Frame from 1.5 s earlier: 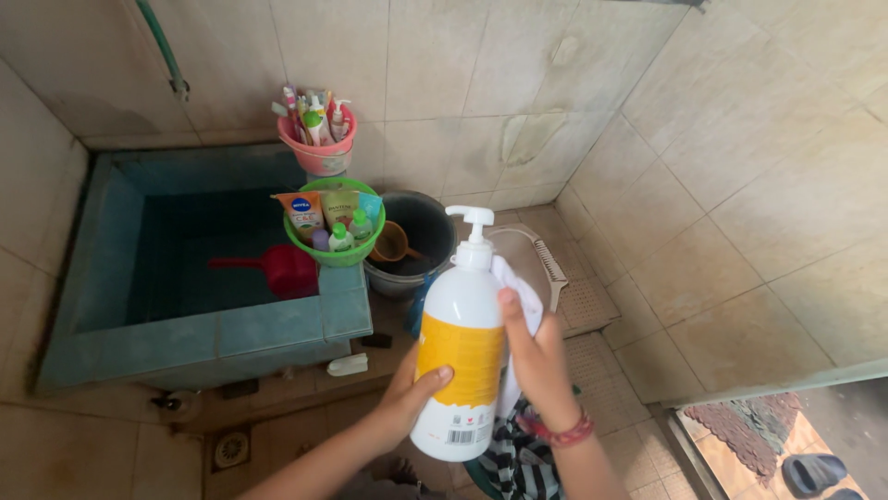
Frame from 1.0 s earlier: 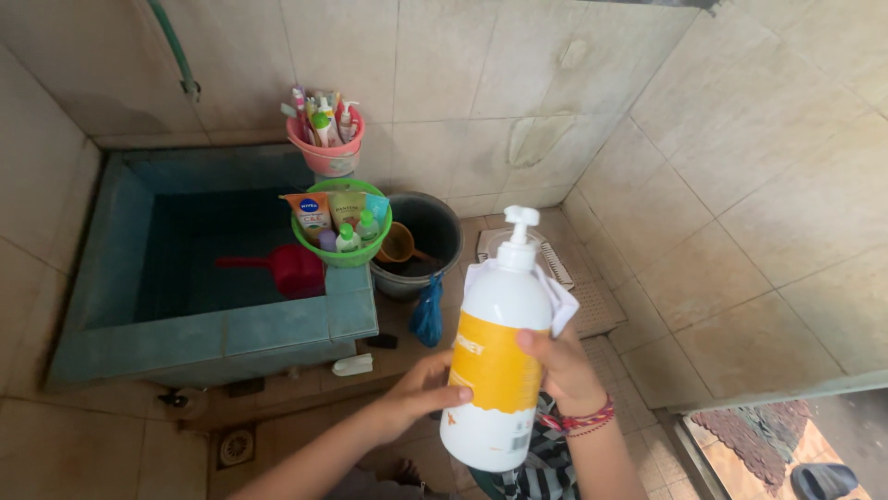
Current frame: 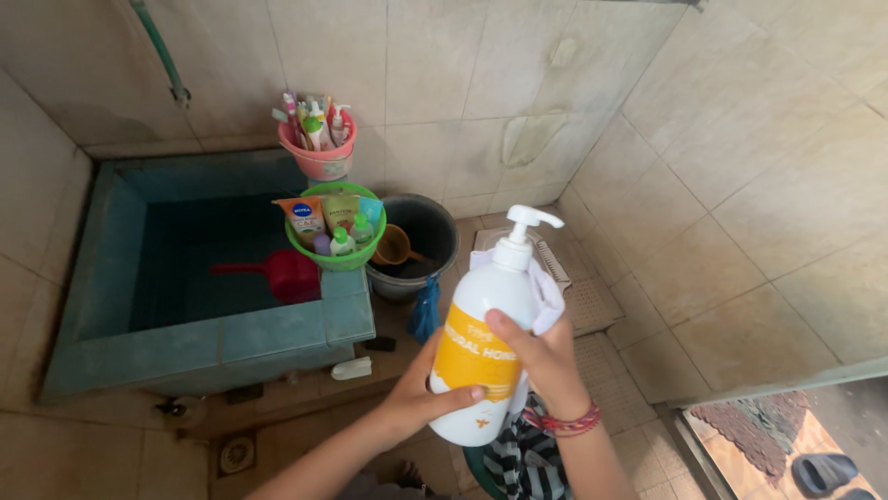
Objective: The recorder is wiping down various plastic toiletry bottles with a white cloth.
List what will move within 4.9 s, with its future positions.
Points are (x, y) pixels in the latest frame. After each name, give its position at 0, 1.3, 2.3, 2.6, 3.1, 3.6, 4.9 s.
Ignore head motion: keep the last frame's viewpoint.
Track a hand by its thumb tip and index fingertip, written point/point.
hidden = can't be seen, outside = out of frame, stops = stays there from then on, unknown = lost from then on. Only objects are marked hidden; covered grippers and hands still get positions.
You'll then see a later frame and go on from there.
white pump bottle with yellow label: (484, 342) (494, 345) (467, 335) (489, 352) (469, 341) (471, 341) (438, 315)
white cloth: (545, 297) (558, 292) (508, 314) (529, 295) (533, 324) (532, 319) (454, 320)
left hand: (479, 394)/(472, 327) (470, 385)/(467, 335) (445, 372)/(454, 341) (464, 395)/(463, 333) (436, 369)/(473, 364) (432, 360)/(474, 370) (416, 338)/(448, 336)
right hand: (487, 315)/(502, 259) (500, 320)/(513, 263) (518, 323)/(505, 279) (447, 325)/(446, 297) (532, 329)/(520, 282) (525, 323)/(530, 270) (439, 339)/(443, 284)

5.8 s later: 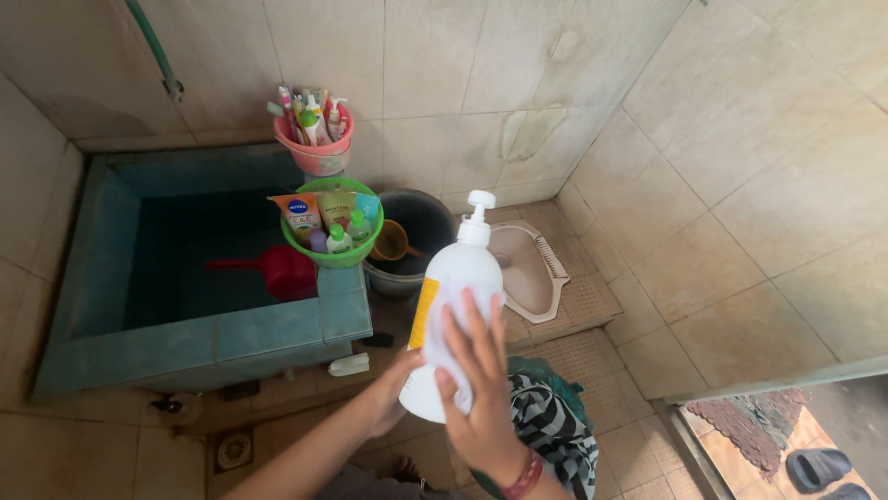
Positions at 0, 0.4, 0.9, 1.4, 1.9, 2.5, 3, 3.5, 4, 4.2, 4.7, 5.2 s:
white pump bottle with yellow label: (451, 319) (460, 331) (441, 304) (462, 334) (441, 306) (453, 324) (445, 309) (455, 318) (443, 312) (450, 316) (458, 323) (452, 317)
white cloth: (451, 331) (510, 306) (449, 342) (513, 306) (445, 346) (474, 306) (452, 345) (519, 288) (442, 350) (471, 334) (504, 297) (474, 342)
left hand: (425, 352)/(452, 349) (435, 359)/(463, 356) (423, 336)/(447, 331) (445, 370)/(447, 344) (407, 325)/(449, 327) (431, 349)/(447, 331) (400, 320)/(449, 323) (418, 339)/(465, 344) (416, 339)/(445, 326) (433, 341)/(447, 319) (432, 350)/(445, 309) (430, 345)/(439, 309)
right hand: (437, 368)/(437, 313) (499, 290)/(502, 244) (437, 381)/(446, 323) (504, 290)/(511, 242) (431, 392)/(440, 335) (466, 329)/(488, 263) (430, 380)/(441, 320) (504, 290)/(507, 239) (429, 399)/(425, 340) (451, 363)/(460, 300) (497, 299)/(505, 241) (450, 380)/(458, 320)

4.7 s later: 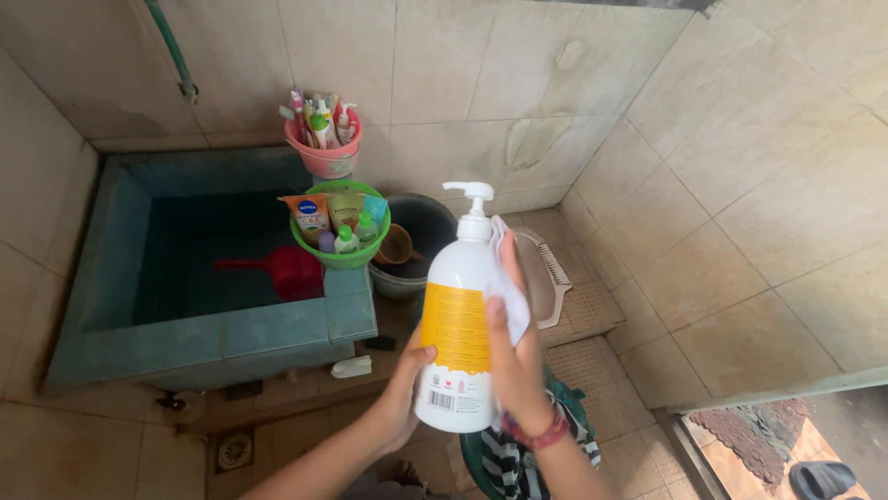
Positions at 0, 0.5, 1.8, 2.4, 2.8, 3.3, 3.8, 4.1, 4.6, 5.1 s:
white pump bottle with yellow label: (461, 322) (454, 316) (499, 336) (515, 336) (503, 334) (511, 330) (522, 338) (511, 340) (475, 340) (473, 340)
white cloth: (506, 294) (476, 338) (564, 321) (472, 300) (461, 298) (455, 312) (455, 325) (452, 324) (546, 326) (517, 307)
left hand: (434, 347)/(448, 309) (432, 342)/(442, 309) (470, 367)/(470, 313) (477, 368)/(475, 307) (465, 365)/(461, 317) (431, 340)/(466, 352) (462, 356)/(494, 367) (459, 356)/(498, 372) (438, 357)/(466, 344) (446, 359)/(466, 338)
right hand: (499, 295)/(507, 240) (452, 375)/(460, 317) (533, 337)/(499, 312) (566, 329)/(512, 305) (564, 309)/(510, 295) (575, 291)/(497, 266) (595, 297)/(509, 252) (581, 303)/(505, 261) (532, 321)/(533, 275) (485, 310)/(513, 254)

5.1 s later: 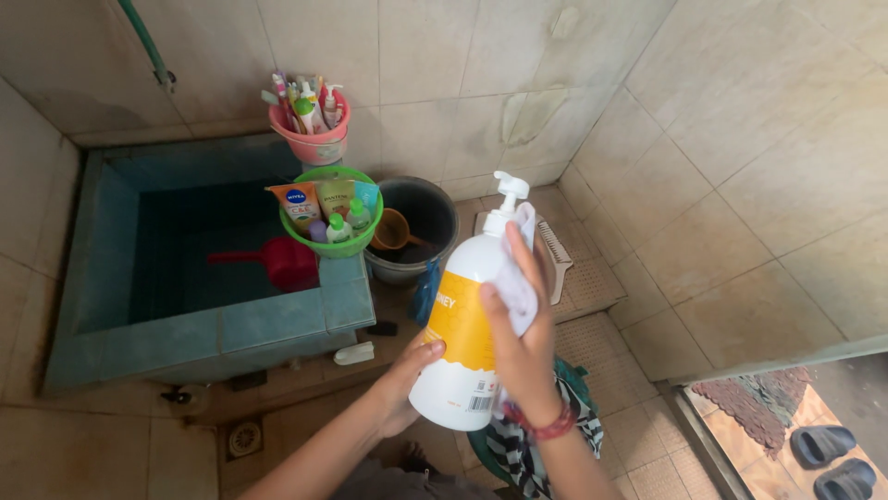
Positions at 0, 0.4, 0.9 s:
white cloth: (515, 285) (475, 296) (469, 274)
right hand: (482, 289)/(510, 231) (460, 330)/(471, 274) (459, 280)/(446, 245)

